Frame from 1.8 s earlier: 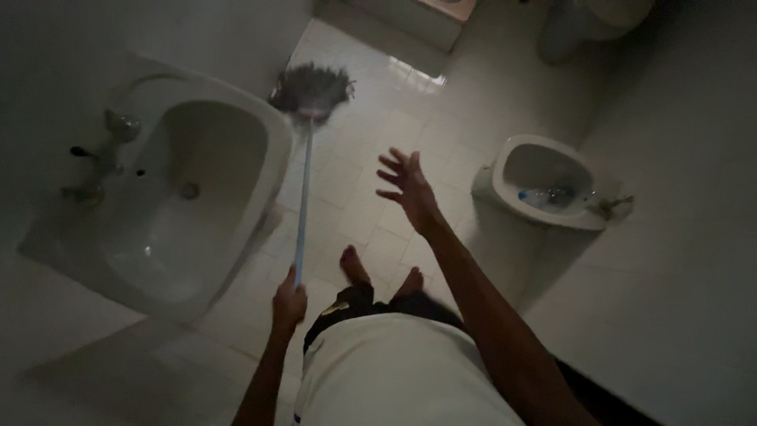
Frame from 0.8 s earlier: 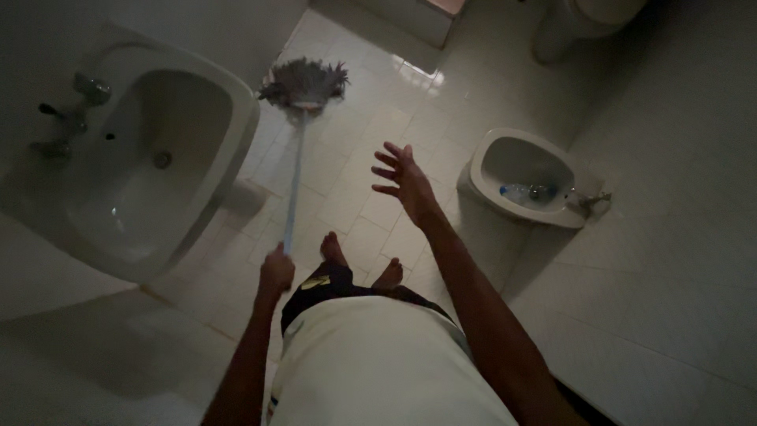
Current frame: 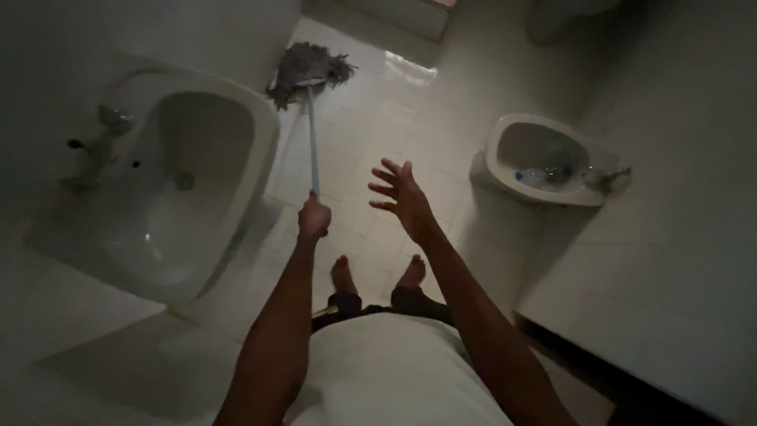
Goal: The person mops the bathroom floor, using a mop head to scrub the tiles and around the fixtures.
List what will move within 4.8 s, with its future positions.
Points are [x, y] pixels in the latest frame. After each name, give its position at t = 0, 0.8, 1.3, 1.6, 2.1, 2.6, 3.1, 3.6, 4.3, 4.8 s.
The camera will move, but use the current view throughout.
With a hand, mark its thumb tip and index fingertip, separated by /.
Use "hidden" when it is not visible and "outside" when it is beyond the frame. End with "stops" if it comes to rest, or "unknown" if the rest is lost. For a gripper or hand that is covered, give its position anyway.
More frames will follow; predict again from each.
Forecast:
gray string mop with light blue handle: [310, 90] [301, 135] [309, 81] [320, 145] [339, 105] [344, 92] [337, 157] [397, 103] [401, 182] [415, 119]
left hand: [323, 213]/[310, 195] [272, 298]/[264, 270] [300, 230]/[289, 200] [244, 329]/[245, 298] [301, 249]/[295, 221] [300, 231]/[297, 203] [255, 325]/[256, 303] [354, 210]/[349, 196] [328, 324]/[334, 296] [348, 225]/[346, 208]
right hand: [409, 165]/[382, 161] [377, 181]/[360, 180] [370, 190]/[353, 186] [358, 189]/[341, 187] [367, 189]/[350, 185] [385, 195]/[368, 188] [412, 199]/[389, 189] [437, 223]/[411, 209] [451, 241]/[422, 225] [452, 272]/[423, 252]

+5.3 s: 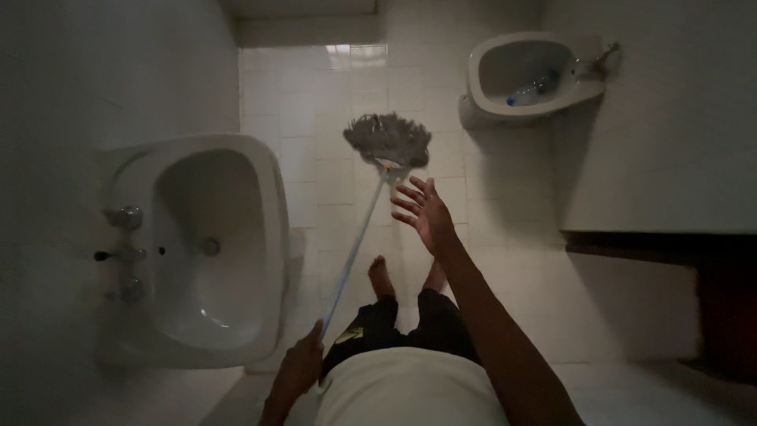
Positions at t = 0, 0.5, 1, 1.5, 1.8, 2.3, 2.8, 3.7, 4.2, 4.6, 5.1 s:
gray string mop with light blue handle: [387, 168] [406, 79] [421, 103] [471, 124] [477, 65] [492, 106] [478, 15] outside outside outside outside
left hand: [323, 342]/[319, 316] [380, 193]/[373, 183] [379, 239]/[375, 243] [429, 275]/[423, 258] [443, 190]/[434, 174] [402, 250]/[398, 230] [396, 137]/[394, 128] [368, 72]/[362, 66] [327, 30]/[325, 33] [379, 5]/[380, 4] [353, 39]/[359, 33]
right hand: [432, 180]/[411, 179] [457, 207]/[440, 204] [498, 208]/[475, 202] [534, 190]/[502, 186] [569, 190]/[535, 184] [559, 165]/[529, 158] [521, 98]/[494, 97] [472, 42]/[464, 55] [469, 54]/[468, 67] [471, 46]/[469, 60] [493, 32]/[489, 48]

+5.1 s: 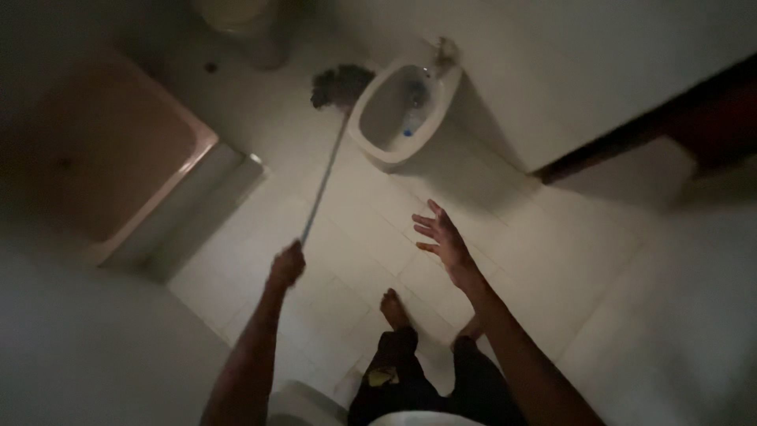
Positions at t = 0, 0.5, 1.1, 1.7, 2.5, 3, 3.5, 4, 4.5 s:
gray string mop with light blue handle: [347, 114] [389, 202] [422, 212] [438, 215] [486, 226] [477, 203] [460, 238] [462, 254] [436, 246]
left hand: [300, 254]/[299, 243] [401, 377]/[387, 359] [520, 365]/[488, 338] [508, 343]/[487, 340] [596, 386]/[564, 375] [582, 301]/[555, 296] [582, 386]/[555, 376] [592, 375]/[569, 370] [543, 353]/[520, 350]
right hand: [442, 213]/[433, 203] [492, 255]/[465, 237] [524, 352]/[508, 346] [590, 298]/[544, 274] [622, 234]/[570, 234] [639, 217]/[584, 225] [615, 241]/[572, 252] [608, 263]/[561, 273] [608, 250]/[563, 260]

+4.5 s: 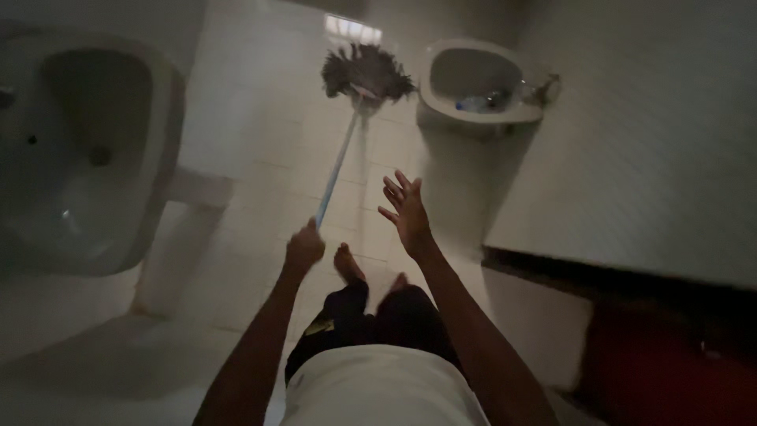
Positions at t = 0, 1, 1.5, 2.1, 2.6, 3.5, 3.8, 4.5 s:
gray string mop with light blue handle: [362, 97] [356, 105] [330, 152] [294, 78] [282, 133] [238, 89] [237, 106] [205, 62]
left hand: [316, 236]/[309, 219] [357, 218]/[353, 212] [361, 284]/[357, 272] [331, 166]/[331, 163] [327, 264]/[317, 252] [287, 211]/[283, 202] [306, 244]/[299, 234] [279, 164]/[273, 157]
right hand: [419, 179]/[396, 172] [452, 178]/[421, 174] [408, 182]/[381, 184] [412, 148]/[383, 153] [363, 145]/[337, 159] [300, 101]/[284, 120] [287, 94]/[274, 118] [286, 73]/[278, 91]

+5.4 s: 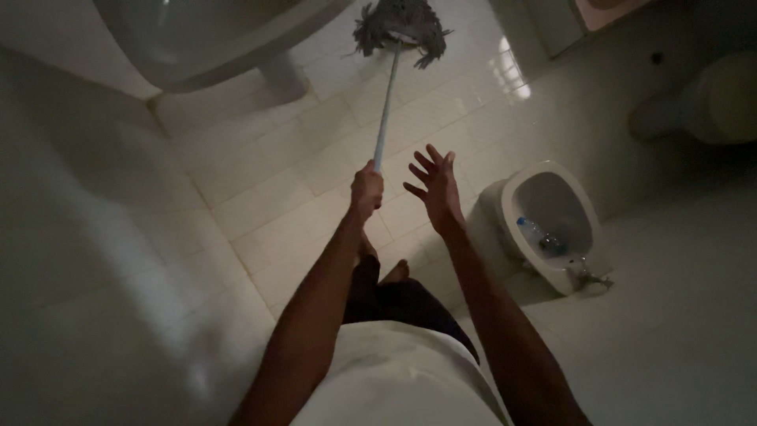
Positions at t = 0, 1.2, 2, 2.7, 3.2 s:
gray string mop with light blue handle: [399, 44] outside outside outside outside
left hand: [374, 175]/[373, 163] [416, 83]/[414, 80] [445, 123]/[439, 112] [418, 108]/[416, 97] [438, 129]/[434, 115]
right hand: [451, 155]/[429, 146] [518, 65]/[482, 70] [600, 29]/[556, 33] [616, 35]/[569, 38] [599, 46]/[554, 46]

